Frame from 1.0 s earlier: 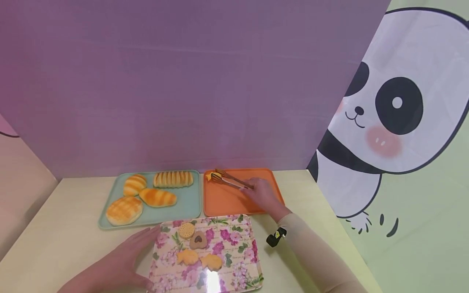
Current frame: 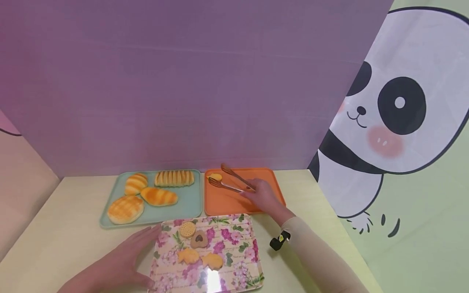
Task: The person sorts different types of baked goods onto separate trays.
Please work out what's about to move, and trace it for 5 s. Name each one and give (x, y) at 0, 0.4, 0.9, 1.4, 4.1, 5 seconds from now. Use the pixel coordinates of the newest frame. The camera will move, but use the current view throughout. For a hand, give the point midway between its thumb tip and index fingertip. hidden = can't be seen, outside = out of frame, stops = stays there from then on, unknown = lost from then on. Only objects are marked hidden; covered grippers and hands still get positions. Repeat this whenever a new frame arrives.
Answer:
metal tongs: (234, 181) (236, 197) (244, 233) (242, 251) (249, 187) (249, 180)
fish-shaped cookie: (213, 261) (213, 261) (213, 261) (213, 261) (227, 182) (231, 174)
right hand: (235, 188) (239, 201) (249, 233) (249, 248) (253, 193) (251, 185)

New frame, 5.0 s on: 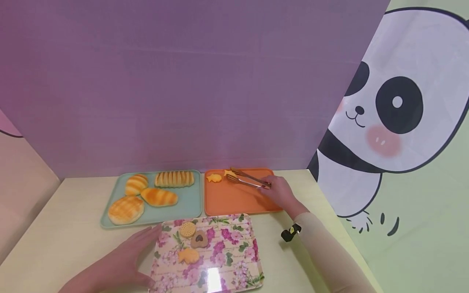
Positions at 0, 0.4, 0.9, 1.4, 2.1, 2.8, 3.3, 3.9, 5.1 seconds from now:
metal tongs: (248, 180) (247, 180) (246, 180) (246, 179) (242, 196) (224, 241) (220, 256) (218, 255) (225, 237)
fish-shaped cookie: (188, 256) (188, 256) (188, 256) (188, 256) (188, 256) (188, 256) (188, 256) (188, 256) (195, 236)
right hand: (251, 185) (249, 185) (248, 186) (249, 186) (245, 200) (231, 241) (226, 254) (224, 254) (231, 236)

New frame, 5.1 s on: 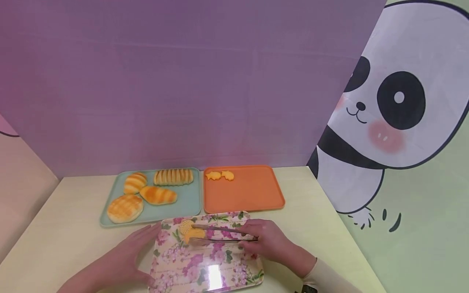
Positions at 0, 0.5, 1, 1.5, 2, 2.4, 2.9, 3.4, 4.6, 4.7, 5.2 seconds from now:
metal tongs: (224, 235) (241, 203) (257, 187) (261, 180) (258, 179) (258, 179) (256, 180) (255, 179) (246, 196) (242, 200) (231, 220)
fish-shaped cookie: (194, 234) (215, 198) (237, 181) (244, 173) (241, 172) stops
right hand: (231, 234) (245, 207) (259, 192) (262, 187) (257, 186) (258, 186) (256, 187) (256, 187) (248, 201) (246, 204) (235, 223)

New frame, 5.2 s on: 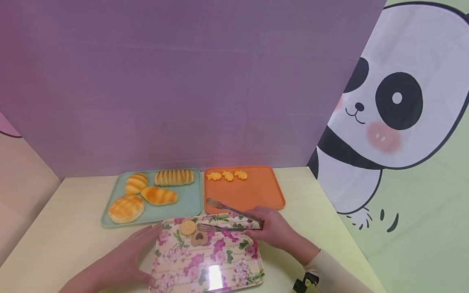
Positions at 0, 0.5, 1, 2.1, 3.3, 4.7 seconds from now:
metal tongs: (232, 220) (226, 232) (226, 237) (244, 208) (270, 178) (269, 180)
brown cookie with heart center: (199, 238) (199, 238) (199, 237) (219, 204) (254, 172) (254, 174)
right hand: (236, 223) (233, 232) (231, 236) (247, 212) (270, 185) (271, 186)

